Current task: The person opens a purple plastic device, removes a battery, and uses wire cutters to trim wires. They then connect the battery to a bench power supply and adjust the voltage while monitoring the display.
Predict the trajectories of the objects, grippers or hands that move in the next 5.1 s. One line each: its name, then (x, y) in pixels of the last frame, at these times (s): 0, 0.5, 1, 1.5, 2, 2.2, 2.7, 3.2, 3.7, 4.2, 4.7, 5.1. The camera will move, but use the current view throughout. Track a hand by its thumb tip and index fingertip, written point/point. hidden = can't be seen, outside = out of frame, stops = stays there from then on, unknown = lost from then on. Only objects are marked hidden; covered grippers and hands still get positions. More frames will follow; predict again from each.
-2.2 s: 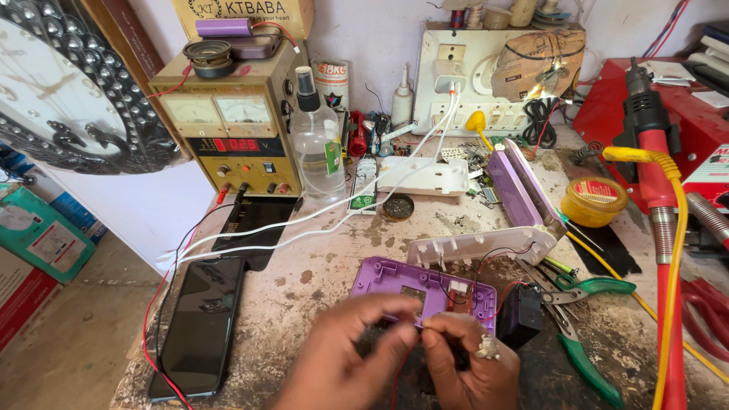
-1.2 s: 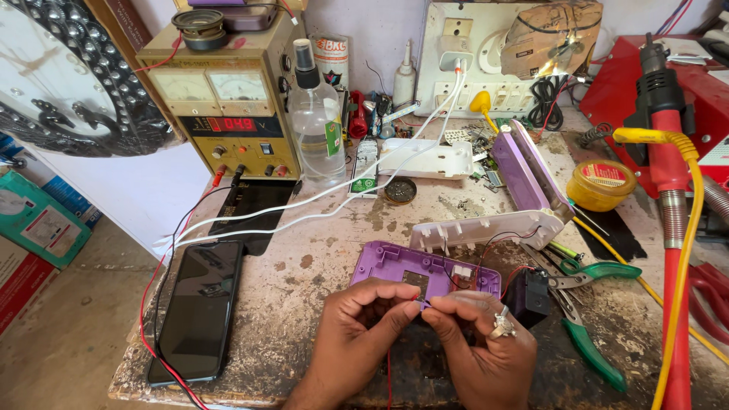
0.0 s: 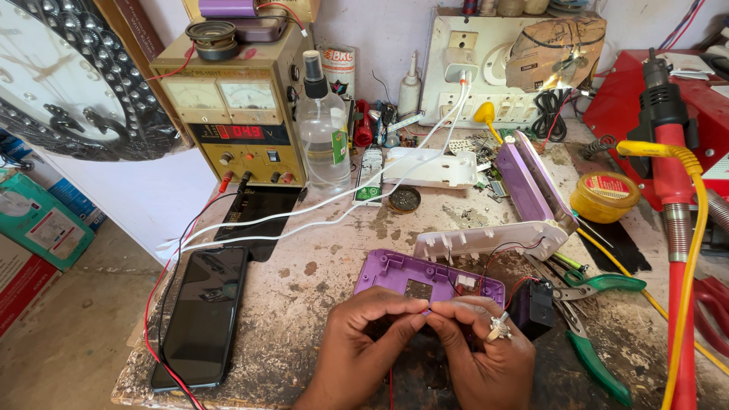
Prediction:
red test lead wire: (392, 382) (391, 387) (397, 362) stops
left hand: (418, 323)/(423, 307) (420, 321)/(416, 291) (255, 195)/(235, 176) (249, 196)/(232, 185) (237, 178)/(223, 177) (221, 182)/(216, 182) (219, 187)/(220, 177) (230, 187)/(218, 187) (225, 185)/(220, 183) (225, 184)/(219, 186) (225, 180)/(219, 187) (224, 178)/(215, 186)
right hand: (433, 317)/(440, 306) (433, 315)/(436, 308) (435, 319)/(438, 320) (434, 318)/(439, 321) (432, 318)/(435, 320) stops

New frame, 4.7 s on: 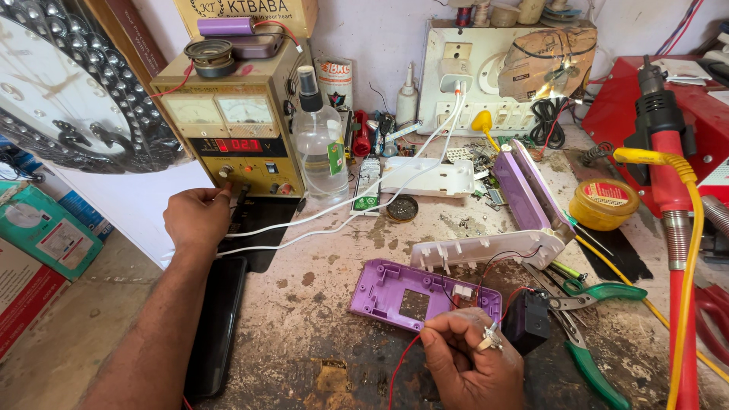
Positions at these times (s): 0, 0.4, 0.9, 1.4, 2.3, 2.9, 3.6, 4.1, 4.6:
red test lead wire: (395, 370) (396, 370) (396, 370) (403, 388) (387, 387) (387, 391) (421, 389) (413, 385) (416, 385)
black test lead wire: hidden hidden hidden (161, 306) (163, 316) (163, 316) (167, 310) (174, 303) (185, 296)
left hand: (226, 192)/(221, 199) (225, 190)/(217, 198) (226, 179)/(223, 188) (421, 349)/(424, 320) (409, 331)/(406, 308) (408, 333)/(411, 311) (502, 301)/(519, 281) (517, 287)/(526, 279) (522, 288)/(532, 288)
right hand: (431, 331)/(432, 331) (430, 331)/(432, 330) (431, 331)/(435, 329) (434, 332)/(436, 326) (438, 330)/(464, 314) (437, 331)/(456, 316) (590, 333)/(602, 319) (577, 311)/(583, 295) (567, 318)/(573, 302)

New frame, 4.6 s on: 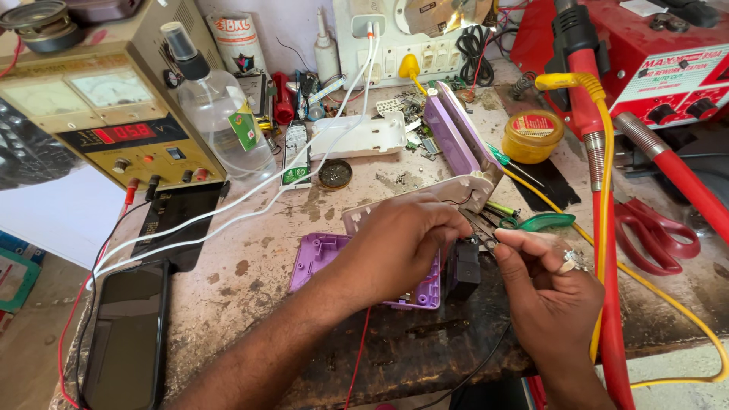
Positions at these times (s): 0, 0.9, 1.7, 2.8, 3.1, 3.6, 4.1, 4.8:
red test lead wire: (361, 348) (360, 351) (363, 356) (364, 360) (364, 360) (363, 360) (364, 362) (359, 369)
left hand: (453, 233)/(463, 231) (445, 242)/(463, 232) (462, 321)/(463, 239) (460, 313)/(467, 240) (461, 313)/(465, 240) (458, 298)/(466, 241) (415, 260)/(466, 232) (411, 278)/(463, 240)
right hand: (501, 253)/(505, 236) (494, 255)/(494, 241) (495, 257)/(521, 231) (490, 252)/(500, 200) (491, 252)/(494, 199) (505, 249)/(511, 214) (525, 252)/(525, 232) (459, 212)/(452, 207)

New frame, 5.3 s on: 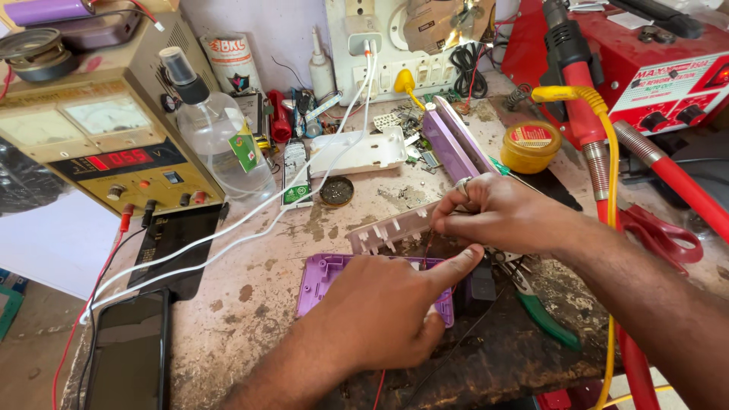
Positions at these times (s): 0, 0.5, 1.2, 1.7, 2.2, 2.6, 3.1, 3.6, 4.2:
red test lead wire: (380, 385) (383, 386) (384, 385) (385, 381) (385, 380) (388, 379) (384, 393) (398, 389) (409, 386)
black test lead wire: (91, 330) (92, 336) (89, 335) (89, 334) (91, 333) (90, 342) (87, 351) (84, 355) (87, 349)
left hand: (427, 319)/(476, 250) (424, 315)/(475, 256) (424, 310)/(476, 256) (437, 296)/(478, 253) (431, 296)/(471, 260) (427, 285)/(471, 257) (425, 262)/(468, 257) (428, 261)/(471, 258) (427, 309)/(471, 253)
right hand: (437, 229)/(430, 228) (429, 259)/(411, 251) (429, 256)/(424, 243) (445, 248)/(462, 224) (470, 207)/(457, 201) (492, 298)/(486, 287) (391, 314)/(412, 314) (412, 310)/(424, 308) (455, 313)/(457, 313)

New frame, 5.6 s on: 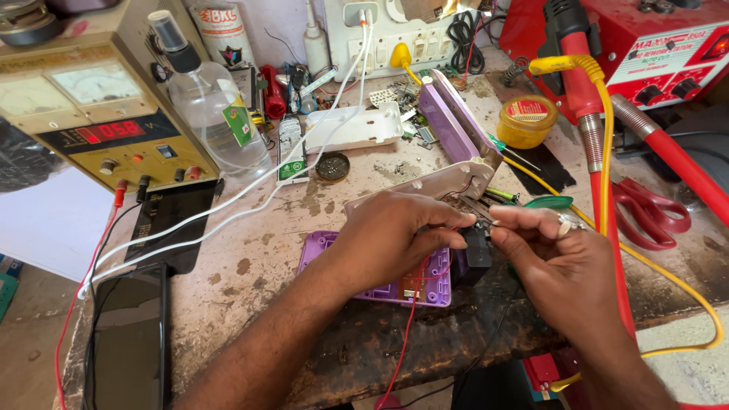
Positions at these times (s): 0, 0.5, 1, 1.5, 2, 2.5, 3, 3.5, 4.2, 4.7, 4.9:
red test lead wire: (406, 342) (403, 342) (401, 343) (402, 344) (400, 345) (398, 348) (396, 352) (394, 343) (383, 332) stops
left hand: (464, 247)/(467, 224) (462, 247)/(469, 221) (460, 247)/(469, 220) (463, 251)/(470, 220) (464, 253)/(471, 219) (462, 276)/(474, 221) stops
right hand: (500, 234)/(495, 215) (501, 236)/(494, 221) (494, 238)/(485, 222) (494, 235)/(488, 222) (495, 230)/(490, 217) (494, 236)/(487, 221) (526, 257)/(532, 249) (410, 313)/(412, 279) (426, 321)/(399, 291) (403, 319)/(400, 293) (400, 315)/(403, 293)

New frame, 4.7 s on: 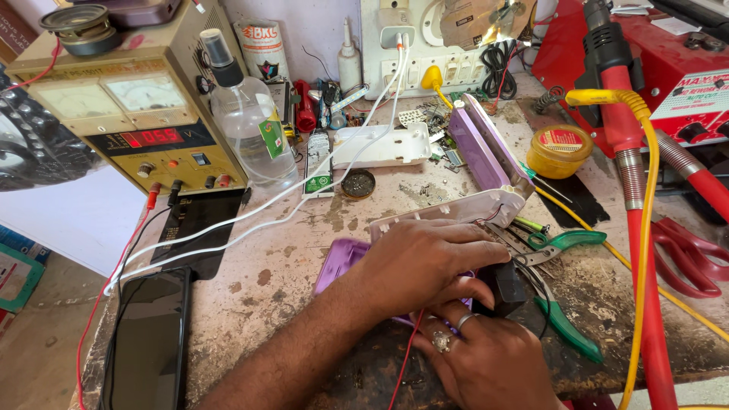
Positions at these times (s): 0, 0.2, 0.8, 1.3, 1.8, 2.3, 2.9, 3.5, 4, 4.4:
right hand: (422, 346)/(421, 319) (419, 342)/(424, 319) (428, 345)/(426, 319) (422, 343)/(426, 321) (422, 342)/(429, 324) (422, 341)/(425, 320) (412, 350)/(422, 317) (419, 344)/(423, 317) (409, 347)/(421, 315) (457, 335)/(477, 316)

